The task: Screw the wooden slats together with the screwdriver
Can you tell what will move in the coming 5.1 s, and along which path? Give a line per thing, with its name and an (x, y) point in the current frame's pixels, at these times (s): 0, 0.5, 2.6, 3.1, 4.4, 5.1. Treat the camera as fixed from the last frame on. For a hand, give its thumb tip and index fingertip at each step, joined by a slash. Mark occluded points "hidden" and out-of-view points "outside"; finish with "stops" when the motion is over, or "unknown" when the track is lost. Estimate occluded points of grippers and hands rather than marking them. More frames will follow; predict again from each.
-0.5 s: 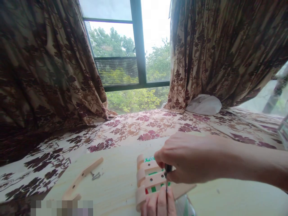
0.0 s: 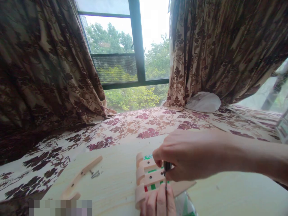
black-handled screwdriver: (166, 170) (167, 168) (181, 130) (188, 143) (173, 153) (173, 154)
right hand: (172, 173)/(169, 170) (171, 175)/(172, 170) (176, 134)/(175, 135) (184, 149)/(186, 149) (171, 161)/(172, 160) (170, 161)/(171, 160)

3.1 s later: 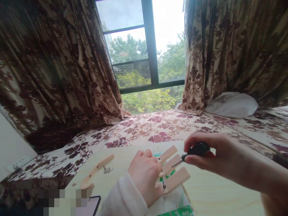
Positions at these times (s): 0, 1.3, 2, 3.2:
black-handled screwdriver: (190, 154) (174, 163) (175, 164) (165, 159)
wooden slat assembly: (166, 169) (166, 168) (167, 168) (173, 182)
small dark metal screw: (164, 187) (164, 184) (162, 181) hidden
left hand: (162, 188)/(161, 183) (164, 188)/(165, 187) (164, 184)/(167, 186) (162, 181)/(162, 186)
right hand: (184, 161)/(188, 161) (171, 171)/(173, 170) (170, 171)/(172, 170) (159, 162)/(166, 162)

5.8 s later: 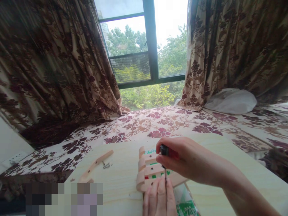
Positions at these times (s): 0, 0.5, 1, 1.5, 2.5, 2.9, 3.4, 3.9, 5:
right hand: (160, 160)/(165, 161) (162, 159)/(168, 162) (159, 158)/(172, 158) (161, 159)/(167, 161) (158, 157)/(171, 159) (160, 156)/(168, 157) (159, 155)/(166, 155) (161, 158)/(161, 156) (162, 159)/(164, 158)

